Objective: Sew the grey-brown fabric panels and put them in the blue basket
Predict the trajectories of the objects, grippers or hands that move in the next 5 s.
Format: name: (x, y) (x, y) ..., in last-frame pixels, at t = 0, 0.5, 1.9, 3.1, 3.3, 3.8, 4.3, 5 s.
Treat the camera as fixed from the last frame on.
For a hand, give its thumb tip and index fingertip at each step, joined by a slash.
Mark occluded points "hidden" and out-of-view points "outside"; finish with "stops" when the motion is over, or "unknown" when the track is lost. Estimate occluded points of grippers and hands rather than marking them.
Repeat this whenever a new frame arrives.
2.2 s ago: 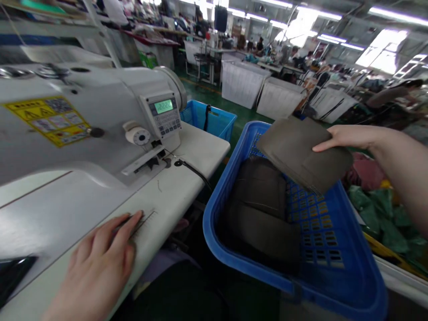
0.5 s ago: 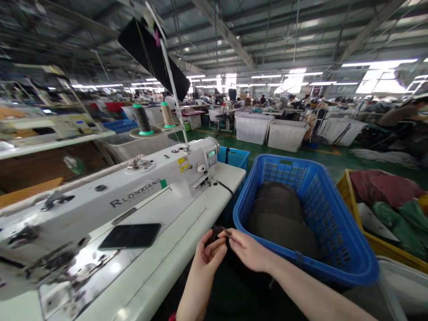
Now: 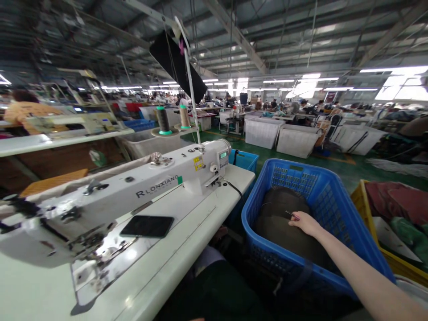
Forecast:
grey-brown fabric panel: (288, 227) (216, 243) outside outside outside outside outside outside
thread snips: (292, 215) (264, 233) (113, 288) stops
right hand: (289, 220)/(290, 220) (244, 238)/(248, 239) (123, 281)/(100, 281) (127, 278)/(101, 281) stops

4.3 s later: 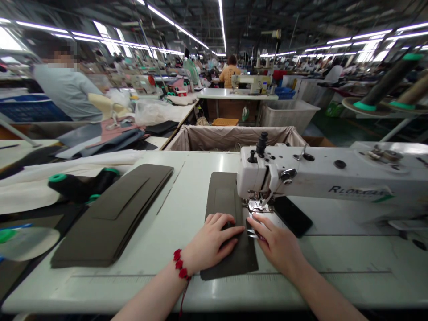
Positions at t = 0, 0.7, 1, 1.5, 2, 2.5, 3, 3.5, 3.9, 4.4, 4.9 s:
grey-brown fabric panel: (228, 217) (225, 194) (224, 185) (224, 181) (224, 181) (225, 180) (225, 180) (226, 183) (182, 251) (191, 282) (190, 285)
thread snips: (254, 234) (254, 233) (255, 234) (257, 234) (258, 234) (259, 234) (257, 234) (258, 234) (266, 264) outside (282, 320)
left hand: (235, 239)/(246, 228) (235, 237)/(245, 226) (234, 233)/(242, 217) (236, 233)/(239, 209) (236, 233)/(238, 209) (236, 233)/(238, 208) (236, 232)/(237, 207) (235, 227)/(230, 203) (192, 257)/(201, 234) (207, 294)/(213, 265) (256, 308)/(257, 307)
right hand: (262, 235)/(249, 219) (263, 235)/(249, 219) (262, 236)/(250, 219) (262, 235)/(251, 220) (263, 235)/(251, 220) (262, 235)/(251, 220) (261, 235)/(250, 220) (260, 237)/(251, 221) (273, 273)/(261, 251) outside outside

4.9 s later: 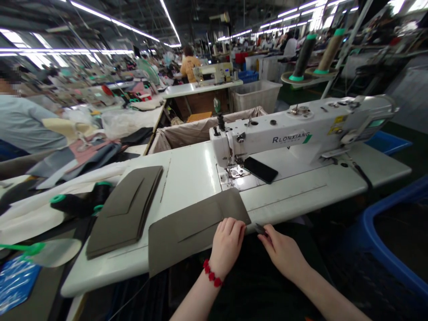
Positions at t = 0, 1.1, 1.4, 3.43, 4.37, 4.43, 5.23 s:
grey-brown fabric panel: (197, 230) (197, 229) (201, 225) hidden (129, 198) stops
grey-brown fabric panel: hidden hidden hidden outside (374, 227) (335, 224) (209, 234)
thread snips: (261, 230) (256, 227) (268, 231) outside outside (423, 230) (238, 190)
left hand: (243, 228)/(245, 229) (245, 233)/(245, 236) (199, 220)/(191, 204) unknown
right hand: (262, 237)/(264, 239) (259, 230)/(261, 235) (264, 235)/(264, 222) outside outside (385, 229)/(390, 232) (241, 192)/(230, 185)

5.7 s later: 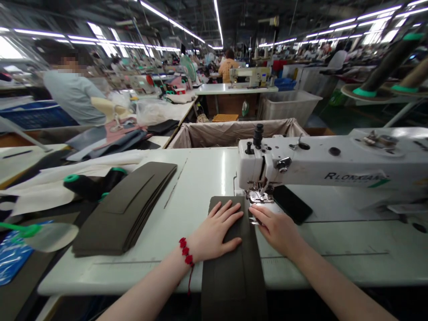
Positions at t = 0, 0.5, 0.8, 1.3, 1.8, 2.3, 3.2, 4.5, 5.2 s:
grey-brown fabric panel: (233, 263) (234, 260) (235, 260) (232, 260) (232, 243) (231, 228) (227, 192) (227, 174) (225, 174)
left hand: (240, 241)/(245, 213) (242, 243)/(246, 214) (242, 242)/(246, 213) (240, 237)/(248, 215) (236, 231)/(248, 226) (237, 233)/(246, 218) (236, 230)/(245, 215) (239, 222)/(239, 200) (238, 223)/(237, 198)

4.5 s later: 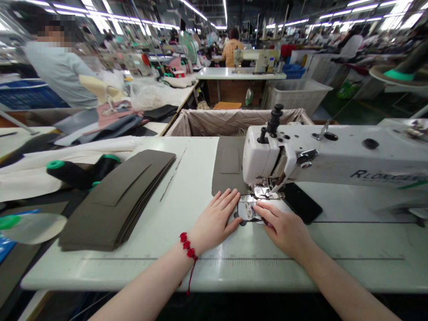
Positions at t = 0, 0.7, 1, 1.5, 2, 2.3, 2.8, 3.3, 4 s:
grey-brown fabric panel: (230, 166) (228, 167) (229, 168) (207, 201) (203, 259) (200, 269) (202, 267) (203, 270) (201, 266)
thread snips: (262, 220) (262, 220) (263, 218) (274, 304) (306, 309) (299, 306) (289, 297) (284, 292) (287, 296)
left hand: (242, 220)/(243, 195) (241, 220)/(241, 193) (241, 221)/(241, 194) (220, 216)/(213, 195) (198, 274)/(213, 252) (245, 296)/(248, 265) (273, 294)/(271, 296) (276, 306)/(272, 311) (268, 290)/(276, 286)
right hand: (267, 222)/(254, 207) (267, 221)/(253, 207) (269, 221)/(254, 208) (284, 297)/(260, 271) outside (299, 320)/outside (291, 311)/(292, 316) (290, 303)/(290, 312) (289, 307)/(291, 314)

